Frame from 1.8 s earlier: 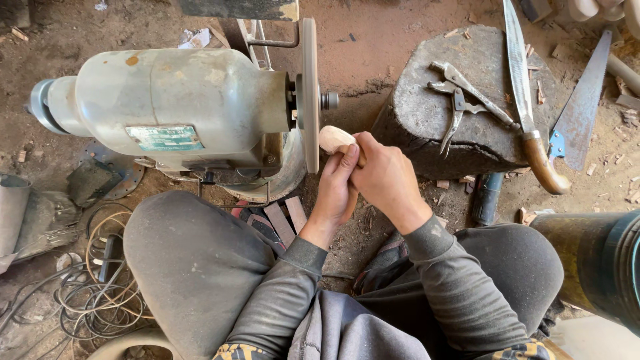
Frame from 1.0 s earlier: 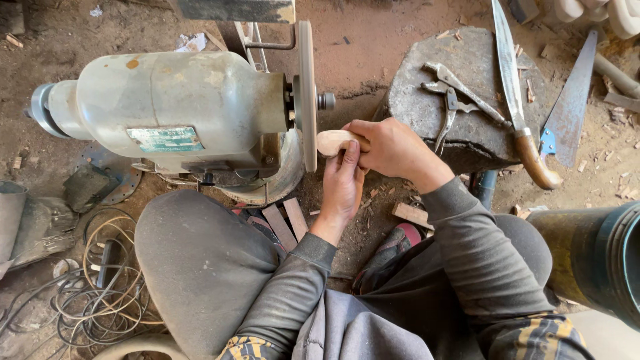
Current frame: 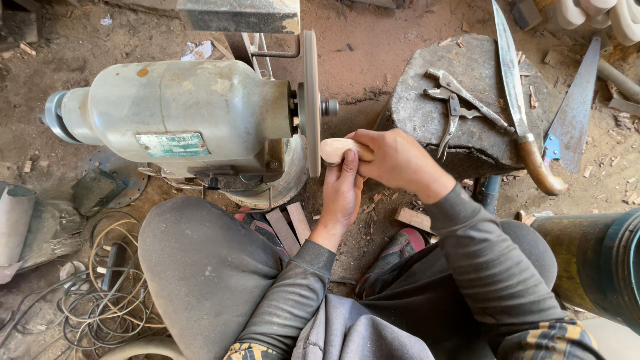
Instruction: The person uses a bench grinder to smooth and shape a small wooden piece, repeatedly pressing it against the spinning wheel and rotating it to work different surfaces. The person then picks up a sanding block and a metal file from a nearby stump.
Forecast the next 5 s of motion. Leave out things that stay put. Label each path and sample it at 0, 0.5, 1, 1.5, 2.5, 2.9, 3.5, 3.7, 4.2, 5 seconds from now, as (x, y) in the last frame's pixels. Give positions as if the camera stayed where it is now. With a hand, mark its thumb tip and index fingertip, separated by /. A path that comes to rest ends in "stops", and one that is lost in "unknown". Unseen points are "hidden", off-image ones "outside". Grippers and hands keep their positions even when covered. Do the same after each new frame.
curved wooden handle: (346, 151) (357, 160) (349, 145) (334, 132) (328, 132) (333, 133) (350, 143) (344, 138) (332, 139) (362, 175)
left hand: (348, 155)/(357, 137) (360, 171)/(360, 144) (351, 159)/(365, 174) (339, 147)/(355, 172) (339, 146)/(351, 172) (340, 147)/(353, 165) (338, 153)/(346, 182) (338, 152)/(345, 180) (344, 157)/(354, 180) (381, 212)/(383, 213)
right hand: (349, 161)/(347, 139) (365, 171)/(356, 150) (373, 109)/(361, 122) (348, 95)/(343, 110) (338, 91)/(330, 105) (349, 94)/(341, 108) (381, 124)/(378, 136) (369, 112)/(365, 120) (336, 101)/(333, 113) (374, 146)/(365, 131)

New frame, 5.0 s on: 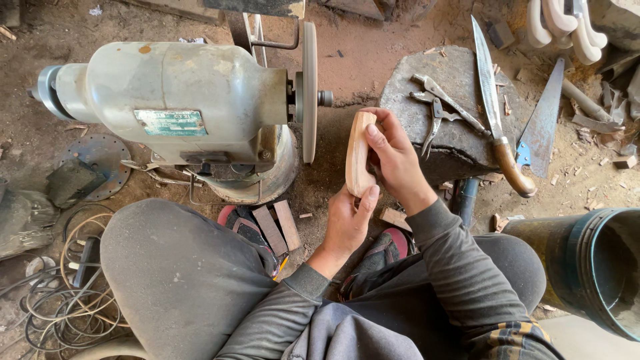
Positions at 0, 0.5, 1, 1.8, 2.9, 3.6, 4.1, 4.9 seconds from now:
curved wooden handle: (357, 154) (327, 162) (324, 136) (362, 160) (326, 135) (322, 143) (349, 179) (359, 161)
left hand: (375, 188)/(376, 192) (345, 187)/(357, 202) (330, 153)/(341, 168) (365, 194)/(347, 190) (341, 154)/(343, 157) (343, 165)/(345, 179) (365, 205)/(349, 202) (368, 196)/(354, 179)
right hand: (369, 125)/(360, 112) (324, 136)/(324, 128) (328, 102)/(330, 98) (367, 150)/(366, 124) (338, 112)/(336, 108) (324, 118)/(325, 109) (361, 169)/(352, 140) (369, 150)/(361, 119)

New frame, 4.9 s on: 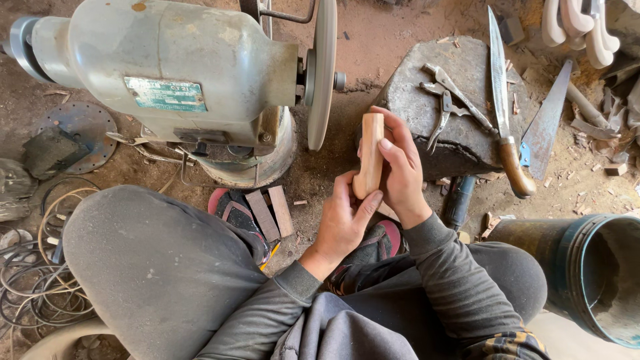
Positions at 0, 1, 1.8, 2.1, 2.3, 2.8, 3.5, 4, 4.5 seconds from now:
curved wooden handle: (370, 156) (333, 127) (329, 143) (365, 179) (387, 167) (409, 177) (391, 155) (357, 141) (354, 126)
left hand: (378, 194)/(362, 175) (334, 143)/(347, 164) (338, 174)/(351, 178) (374, 215)/(355, 198) (371, 205)/(352, 193) (403, 218)/(392, 194) (378, 188)/(362, 169) (351, 172)/(344, 157) (338, 154)/(343, 154)
right hand: (383, 145)/(376, 111) (342, 98)/(343, 94) (333, 116)/(338, 100) (375, 165)/(365, 133) (393, 168)/(383, 137) (409, 148)/(417, 160) (409, 141)/(406, 110) (375, 128)/(372, 102) (368, 120)/(380, 93)

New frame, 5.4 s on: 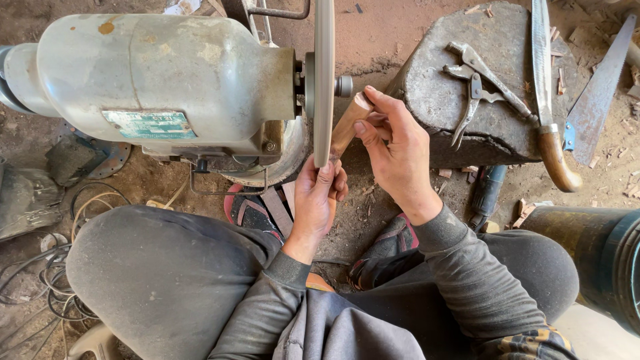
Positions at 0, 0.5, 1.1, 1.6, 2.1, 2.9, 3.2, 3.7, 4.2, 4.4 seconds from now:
curved wooden handle: (346, 128) (343, 128) (330, 154) (337, 182) (343, 144) (336, 157) (341, 201) (344, 151) (333, 160) (343, 195)
left hand: (327, 163)/(334, 155) (321, 165)/(330, 156) (315, 186)/(328, 180) (313, 206)/(339, 214) (340, 180)/(326, 168) (342, 191)/(330, 185) (348, 234)/(338, 222) (345, 186)/(333, 173) (329, 193)/(327, 194) (338, 225)/(341, 219)
right hand: (357, 124)/(369, 90) (350, 122)/(362, 89) (338, 140)/(341, 113) (346, 166)/(347, 144) (358, 131)/(360, 100) (345, 134)/(346, 110) (346, 178)/(346, 147) (357, 131)/(360, 104) (339, 136)/(345, 112) (350, 174)/(351, 146)

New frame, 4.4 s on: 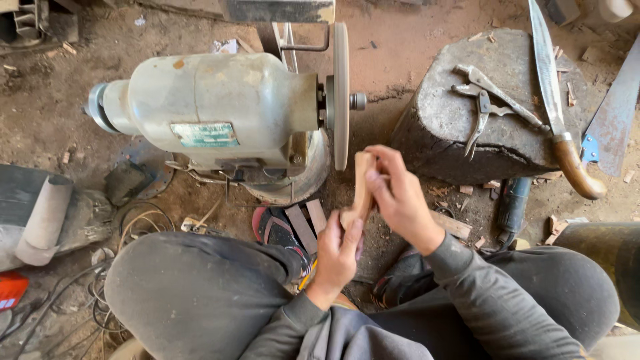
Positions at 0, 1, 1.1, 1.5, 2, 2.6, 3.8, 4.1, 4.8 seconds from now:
curved wooden handle: (362, 190) (350, 181) (357, 188) (361, 152) (359, 145) (351, 193) (371, 139) (363, 138) (358, 147)
left hand: (358, 217)/(360, 213) (350, 204)/(352, 205) (357, 213)/(356, 211) (363, 178)/(363, 173) (354, 165)/(360, 171) (351, 221)/(351, 224) (376, 164)/(380, 174) (366, 158)/(372, 171) (356, 171)/(367, 178)
right hand: (368, 170)/(368, 145) (357, 160)/(360, 135) (366, 172)/(369, 147) (369, 130)/(376, 107) (363, 116)/(372, 99) (361, 178)/(365, 153) (385, 110)/(378, 98) (373, 103)/(371, 91) (366, 115)/(365, 101)

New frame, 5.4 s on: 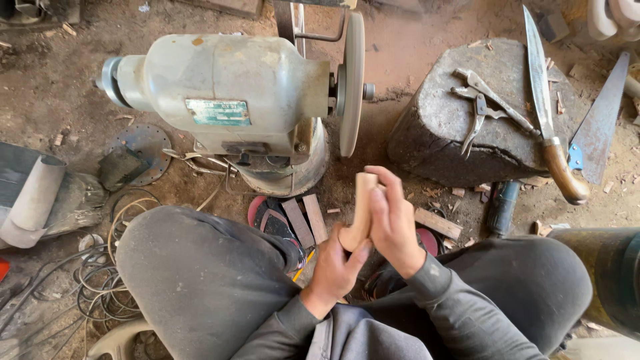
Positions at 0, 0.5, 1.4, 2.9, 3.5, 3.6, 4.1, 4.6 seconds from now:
curved wooden handle: (362, 212) (385, 209) (377, 177) (361, 128) (354, 156) (353, 161) (370, 159) (361, 137)
left hand: (370, 238)/(355, 228) (386, 242)/(365, 225) (357, 202)/(375, 209) (359, 157)/(366, 165) (352, 180)/(360, 195) (350, 186)/(358, 200) (376, 188)/(375, 193) (362, 164)/(370, 179)
right hand: (376, 188)/(371, 166) (406, 193)/(398, 166) (393, 168)/(393, 146) (369, 116)/(375, 91) (362, 139)/(366, 116) (362, 145)/(366, 122) (382, 146)/(385, 121) (366, 120)/(370, 98)

